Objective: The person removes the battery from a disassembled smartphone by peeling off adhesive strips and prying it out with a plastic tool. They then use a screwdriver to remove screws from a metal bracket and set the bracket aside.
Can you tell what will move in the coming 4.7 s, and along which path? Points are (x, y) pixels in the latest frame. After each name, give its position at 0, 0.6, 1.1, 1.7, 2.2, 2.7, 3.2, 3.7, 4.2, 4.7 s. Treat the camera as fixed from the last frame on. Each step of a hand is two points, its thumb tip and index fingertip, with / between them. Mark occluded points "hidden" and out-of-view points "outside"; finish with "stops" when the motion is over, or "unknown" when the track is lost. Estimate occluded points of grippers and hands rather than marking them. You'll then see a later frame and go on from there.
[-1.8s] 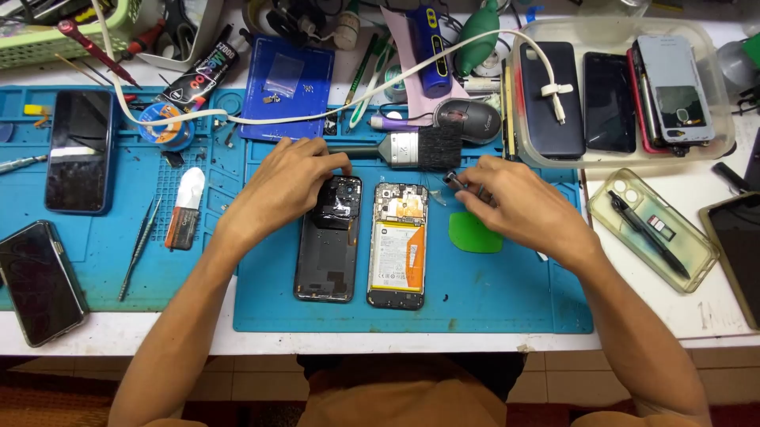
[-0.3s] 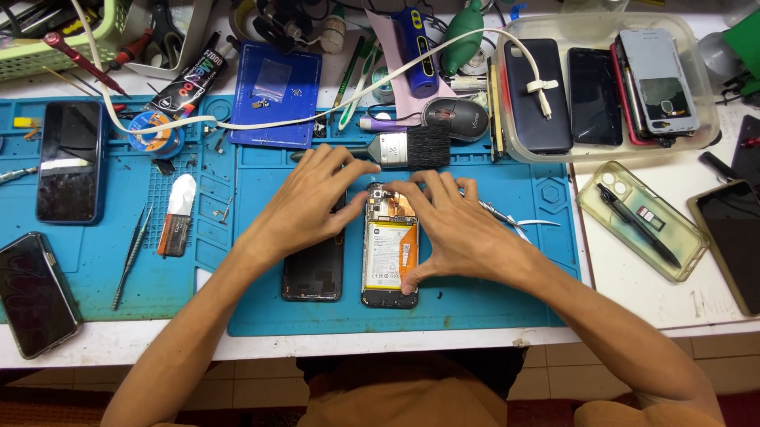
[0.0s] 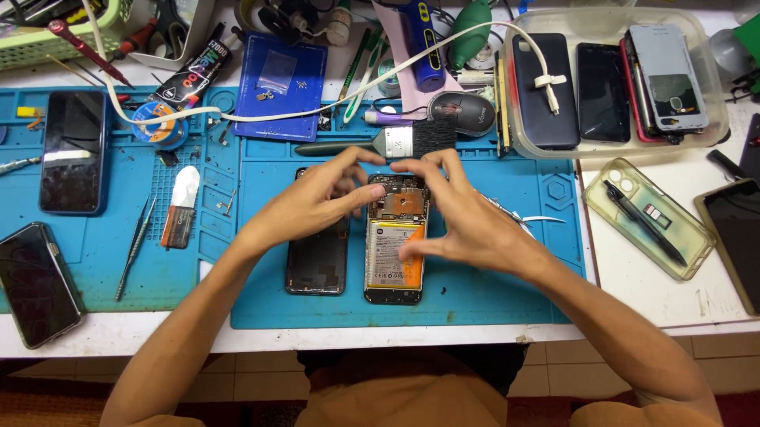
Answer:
opened smartphone with exposed battery: (395, 240) (388, 178) (382, 167) (383, 169) (380, 168) (381, 167) (377, 165) (380, 173) (368, 163) (376, 168)
left hand: (379, 193)/(387, 164) (377, 170)/(371, 147) (381, 191)/(385, 154) (393, 199)/(395, 156) (391, 193)/(392, 157) (392, 194)/(391, 160) (390, 189)/(385, 156) (388, 191)/(386, 161) (379, 176)/(374, 154) (387, 186)/(382, 161)
right hand: (395, 266)/(396, 165) (417, 214)/(408, 147) (413, 199)/(411, 138) (414, 178)/(412, 157) (425, 186)/(422, 175) (428, 177)/(426, 173) (427, 190)/(427, 180) (426, 202)/(425, 191) (424, 193)/(421, 189) (425, 195)/(423, 193)

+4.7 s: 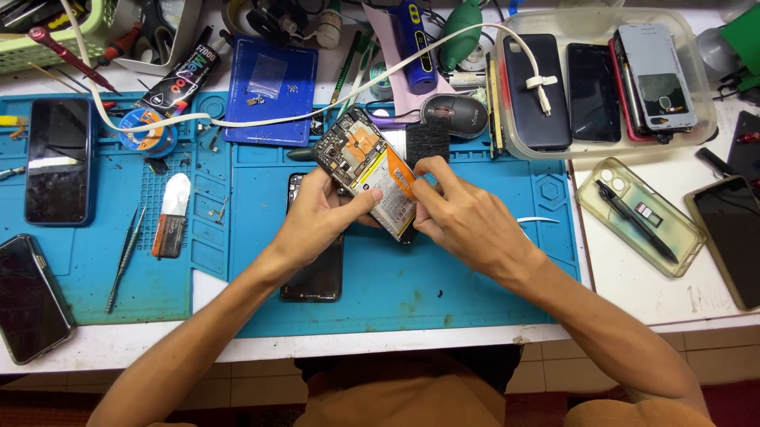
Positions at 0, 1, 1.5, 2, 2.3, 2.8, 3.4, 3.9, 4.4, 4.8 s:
opened smartphone with exposed battery: (372, 176) (376, 174) (404, 185) (392, 269) (380, 250) (367, 253) (372, 252) (369, 250) (396, 210) (385, 229)
left hand: (383, 194)/(378, 168) (380, 189)/(378, 163) (346, 161)/(392, 163) (382, 191)/(445, 246) (384, 187)/(425, 235) (385, 187)/(420, 233) (386, 189)/(416, 243) (380, 186)/(413, 230) (404, 147)/(437, 183) (397, 167)/(425, 211)
right hand: (422, 202)/(420, 199) (432, 170)/(433, 171) (447, 148)/(446, 152) (396, 207)/(395, 209) (392, 207)/(383, 192) (387, 228)/(378, 219) (385, 230)/(386, 226) (383, 225)/(382, 224) (421, 190)/(405, 182) (405, 204)/(396, 197)

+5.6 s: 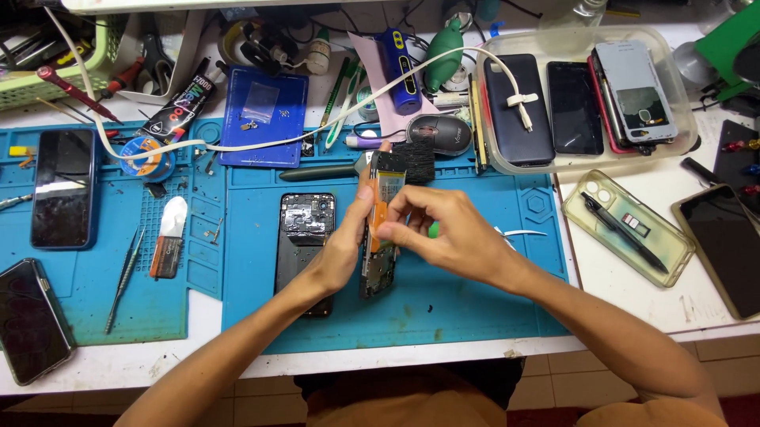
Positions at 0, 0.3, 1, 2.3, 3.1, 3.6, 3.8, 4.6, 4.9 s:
left hand: (373, 183)/(391, 143) (370, 193)/(387, 141) (341, 181)/(392, 144) (358, 198)/(394, 160) (361, 197)/(394, 163) (391, 212)/(395, 161) (371, 206)/(392, 157) (360, 191)/(401, 161) (364, 194)/(404, 167)
right hand: (379, 228)/(388, 227) (374, 224)/(383, 237) (378, 238)/(385, 243) (373, 218)/(392, 246) (377, 233)/(382, 245) (370, 234)/(384, 242) (371, 235)/(381, 243) (375, 231)/(383, 252) (375, 230)/(385, 251)

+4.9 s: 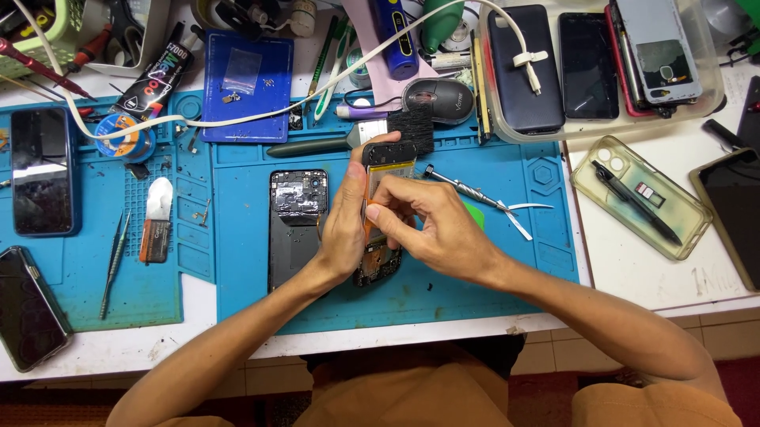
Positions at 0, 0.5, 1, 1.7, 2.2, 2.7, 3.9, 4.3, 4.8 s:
opened smartphone with exposed battery: (384, 212) (372, 210) (366, 203) (365, 204) (367, 205) (355, 196) (338, 189) stops
left hand: (354, 171)/(398, 139) (323, 176)/(377, 128) (324, 175)/(361, 126) (320, 171)/(362, 126) (323, 169)/(365, 126) (304, 149)/(377, 126) (274, 166)/(340, 122) (283, 157)/(366, 134) (279, 169)/(350, 128)
right hand: (367, 209)/(379, 232) (367, 216)/(385, 229) (359, 229)/(383, 245) (358, 229)/(383, 247) (359, 230)/(384, 247) (396, 179)/(406, 216) (385, 201)/(381, 203) (386, 206)/(386, 207) (383, 204)/(378, 208)

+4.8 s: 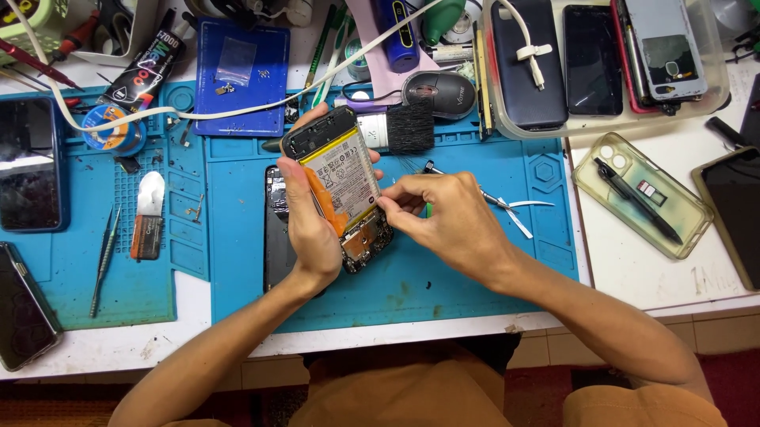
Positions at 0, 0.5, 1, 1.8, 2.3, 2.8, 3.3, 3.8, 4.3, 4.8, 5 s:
opened smartphone with exposed battery: (338, 187) (338, 187) (321, 183) (335, 192) (323, 185) (331, 190) (337, 190) (347, 197) (350, 200) (360, 199) (354, 220)
left hand: (274, 166)/(348, 124) (282, 162)/(358, 138) (253, 172)/(322, 122) (264, 177)/(329, 119) (254, 175)/(331, 129) (249, 179)/(332, 125) (269, 170)/(310, 111) (290, 181)/(314, 133) (289, 172)/(323, 122) (304, 134)/(385, 120) (314, 147)/(409, 145)
right hand: (382, 202)/(377, 206) (384, 202)/(379, 206) (381, 195)/(372, 187) (383, 198)/(388, 201) (372, 188)/(362, 183) (381, 194)/(384, 191) (373, 182)/(374, 172) (383, 185)/(388, 186) (380, 165)/(388, 164) (393, 172)/(382, 163) (382, 191)/(370, 180)

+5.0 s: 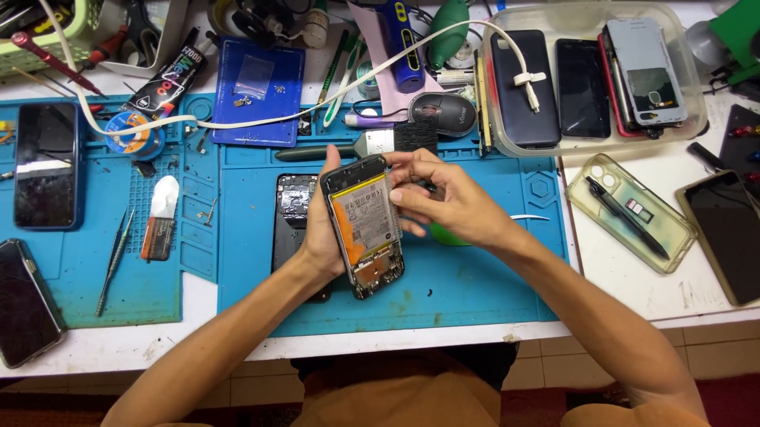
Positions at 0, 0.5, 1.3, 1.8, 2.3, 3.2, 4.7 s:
opened smartphone with exposed battery: (362, 225) (368, 216) (365, 212) (359, 209) (359, 215) (373, 232) (380, 242)
silver precision screwdriver: (484, 209) (484, 209) (484, 209) (484, 209) (484, 209) (484, 209) (447, 186)
left hand: (328, 156)/(416, 157) (314, 159)/(409, 147) (308, 151)/(395, 138) (305, 146)/(382, 133) (290, 147)/(391, 135) (354, 197)/(420, 179) (378, 188)/(425, 218)
right hand: (390, 199)/(378, 188) (395, 189)/(384, 183) (398, 182)/(383, 169) (378, 204)/(381, 156) (347, 269)/(331, 221) (460, 181)/(462, 180) (422, 197)/(430, 185)

